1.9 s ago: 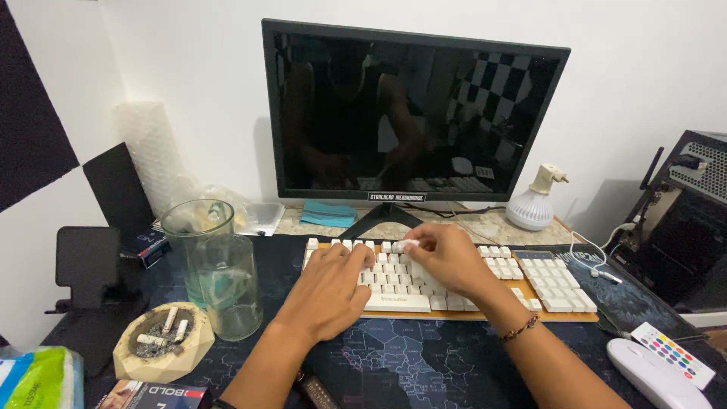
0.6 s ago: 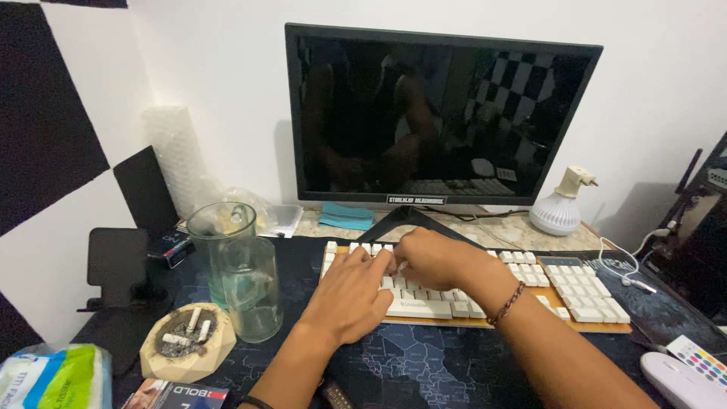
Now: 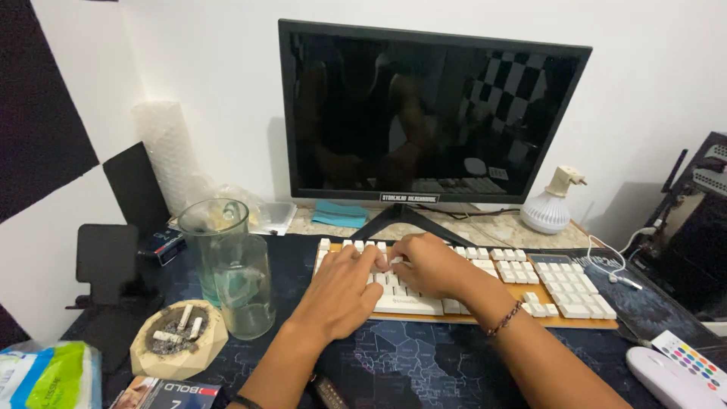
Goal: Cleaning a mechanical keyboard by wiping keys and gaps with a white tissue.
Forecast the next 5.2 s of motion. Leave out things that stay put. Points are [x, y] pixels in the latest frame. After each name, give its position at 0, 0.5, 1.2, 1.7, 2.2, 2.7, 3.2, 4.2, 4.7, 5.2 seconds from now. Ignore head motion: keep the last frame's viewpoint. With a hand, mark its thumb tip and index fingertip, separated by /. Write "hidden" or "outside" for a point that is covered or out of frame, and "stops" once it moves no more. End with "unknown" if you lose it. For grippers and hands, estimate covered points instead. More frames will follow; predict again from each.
white tissue: [395, 260] [407, 266] [391, 271] [396, 252] [386, 255] [377, 256] [389, 262] [378, 262] [386, 267] [387, 244]
left hand: [376, 286]/[378, 266] [394, 265]/[387, 252] [382, 250]/[379, 250] [400, 262]/[388, 255] [382, 253]/[384, 246] [387, 255]/[387, 251] [378, 252]/[380, 253] [386, 262]/[388, 256] [382, 256]/[383, 252] [390, 260]/[384, 255]
right hand: [397, 269]/[395, 262] [405, 253]/[404, 249] [396, 257]/[386, 246] [401, 241]/[395, 241] [412, 231]/[400, 236] [392, 259]/[395, 263] [401, 262]/[400, 270] [391, 266]/[390, 263] [392, 279]/[392, 272] [390, 251]/[387, 254]

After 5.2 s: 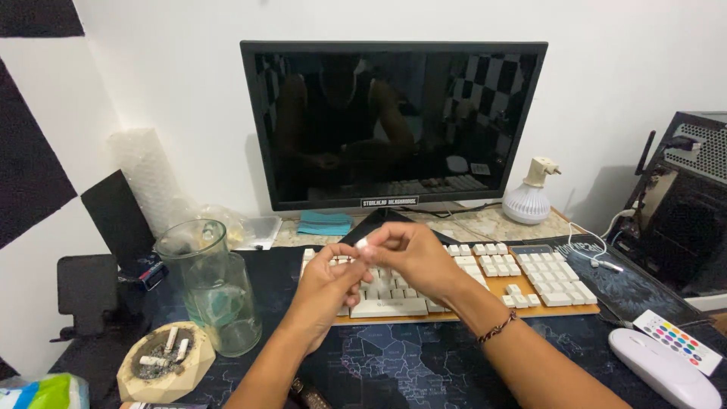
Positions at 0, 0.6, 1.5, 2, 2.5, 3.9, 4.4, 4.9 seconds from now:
white tissue: [361, 247] [375, 261] [363, 257] [358, 249] [361, 253] [353, 273] [356, 278] [355, 279]
left hand: [366, 262]/[361, 257] [362, 258]/[369, 264] [357, 256]/[360, 257] [358, 253]/[361, 254] [355, 252]/[355, 254] [339, 279]/[323, 256] stops
right hand: [363, 253]/[362, 256] [367, 267]/[368, 262] [366, 260]/[373, 266] [359, 255]/[361, 258] [362, 257]/[362, 263] [349, 284]/[342, 269] [357, 283]/[355, 278] [360, 286]/[356, 281]

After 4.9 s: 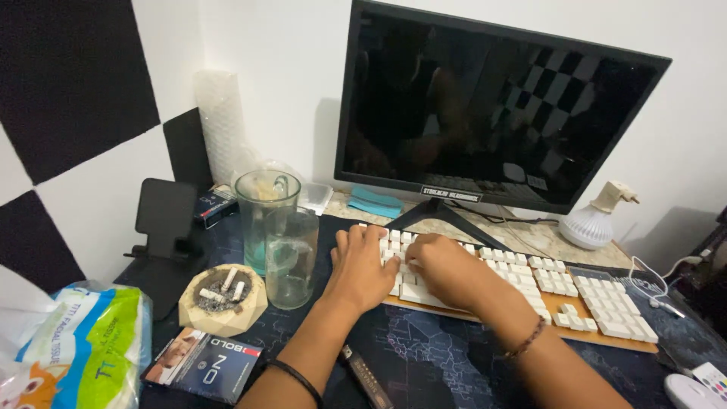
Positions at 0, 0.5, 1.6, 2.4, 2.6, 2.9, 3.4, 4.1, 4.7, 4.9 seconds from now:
white tissue: [411, 262] [448, 235] [397, 257] [401, 258] [401, 260] [407, 255] [393, 242] [385, 240] stops
left hand: [395, 262]/[382, 234] [380, 254]/[382, 239] [388, 264]/[380, 235] [389, 263]/[379, 232] [389, 262]/[379, 230] [389, 262]/[377, 231] [382, 251]/[374, 231] stops
right hand: [415, 270]/[412, 264] [438, 237]/[438, 235] [404, 269]/[396, 262] [400, 267]/[399, 261] [404, 267]/[399, 263] [405, 258]/[403, 254] [398, 247]/[395, 243] [394, 248]/[394, 247] [393, 253]/[395, 250] [396, 255]/[394, 253]

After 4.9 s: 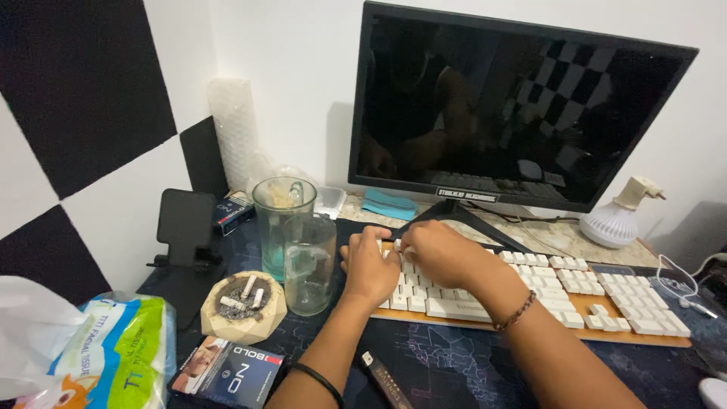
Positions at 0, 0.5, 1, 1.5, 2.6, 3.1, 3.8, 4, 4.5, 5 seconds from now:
left hand: [394, 256]/[387, 234] [375, 242]/[373, 229] [385, 247]/[377, 231] [386, 247]/[375, 231] [378, 241]/[372, 230] [366, 237]/[369, 229] [367, 251]/[377, 232] stops
right hand: [410, 259]/[408, 256] [406, 240]/[406, 238] [400, 258]/[395, 252] [403, 259]/[394, 254] [398, 235]/[397, 229] [385, 252]/[384, 247] [386, 260]/[385, 255] stops

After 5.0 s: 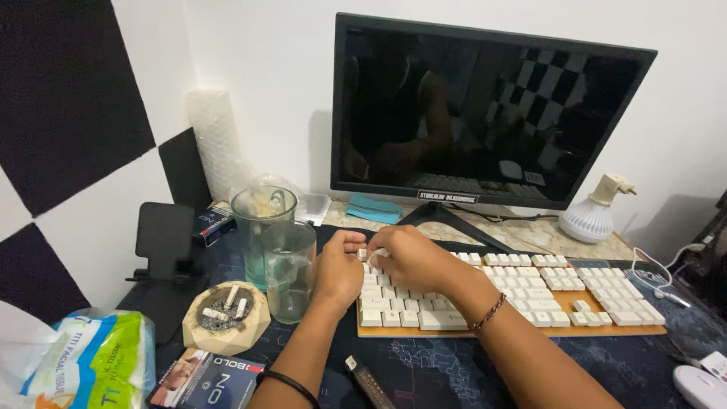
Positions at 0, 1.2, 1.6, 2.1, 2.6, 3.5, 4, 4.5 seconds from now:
white tissue: [378, 253] [401, 234] [400, 233] [398, 233] [397, 234] [368, 259] [369, 252] [367, 247]
left hand: [351, 259]/[360, 241] [383, 237]/[382, 230] [390, 237]/[386, 230] [386, 236]/[382, 230] [380, 237]/[382, 230] [354, 246]/[360, 243] [360, 247]/[363, 236] [362, 256]/[363, 238]
right hand: [374, 263]/[373, 257] [394, 233]/[390, 237] [394, 228]/[388, 237] [391, 233]/[388, 242] [391, 230]/[386, 238] [376, 266]/[369, 263] [377, 263]/[376, 261] [377, 260]/[373, 259]

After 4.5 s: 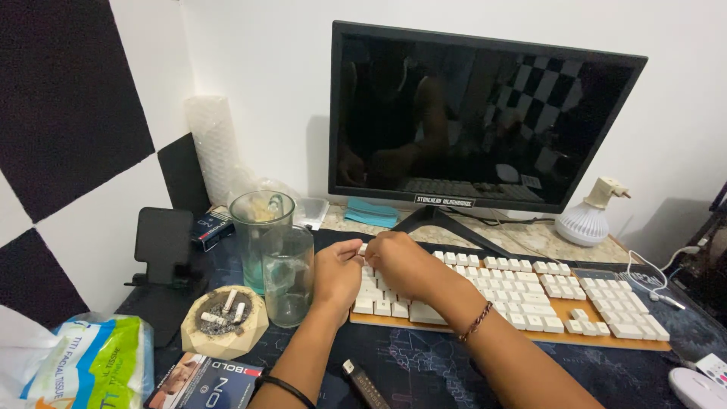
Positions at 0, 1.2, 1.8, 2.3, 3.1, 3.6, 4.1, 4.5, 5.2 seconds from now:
white tissue: [365, 250] hidden [445, 253] [418, 258] [415, 256] [414, 256] [414, 256] [412, 255] [465, 227]
left hand: [360, 259]/[361, 240] [359, 259]/[360, 243] [399, 269]/[396, 253] [409, 282]/[411, 261] stops
right hand: [375, 263]/[372, 262] [385, 256]/[378, 253] [447, 251]/[446, 247] [423, 261]/[421, 259] [419, 262]/[420, 257] [423, 264]/[422, 256] [423, 264]/[421, 257] [423, 262]/[421, 255] [457, 227]/[459, 216]

